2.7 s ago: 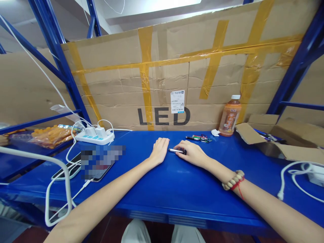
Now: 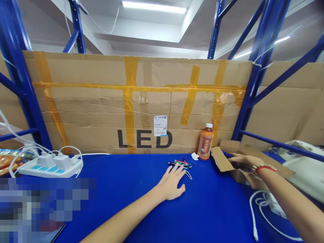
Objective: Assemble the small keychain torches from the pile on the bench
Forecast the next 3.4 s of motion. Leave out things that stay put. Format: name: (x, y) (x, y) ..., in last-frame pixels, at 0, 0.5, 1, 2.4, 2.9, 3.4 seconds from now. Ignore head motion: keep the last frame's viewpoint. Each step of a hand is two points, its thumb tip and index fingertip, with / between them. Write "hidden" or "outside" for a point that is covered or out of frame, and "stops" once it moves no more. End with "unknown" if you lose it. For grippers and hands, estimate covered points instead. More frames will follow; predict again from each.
handful of colored keychain torches: hidden (228, 157) (221, 138) (213, 175) stops
left hand: (185, 187)/(187, 172) (184, 183)/(185, 169) (181, 181)/(181, 168) (177, 174)/(177, 166) stops

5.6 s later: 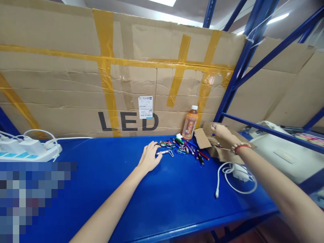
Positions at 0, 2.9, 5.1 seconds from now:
right hand: (211, 127)/(211, 130) (212, 137)/(211, 135) unknown

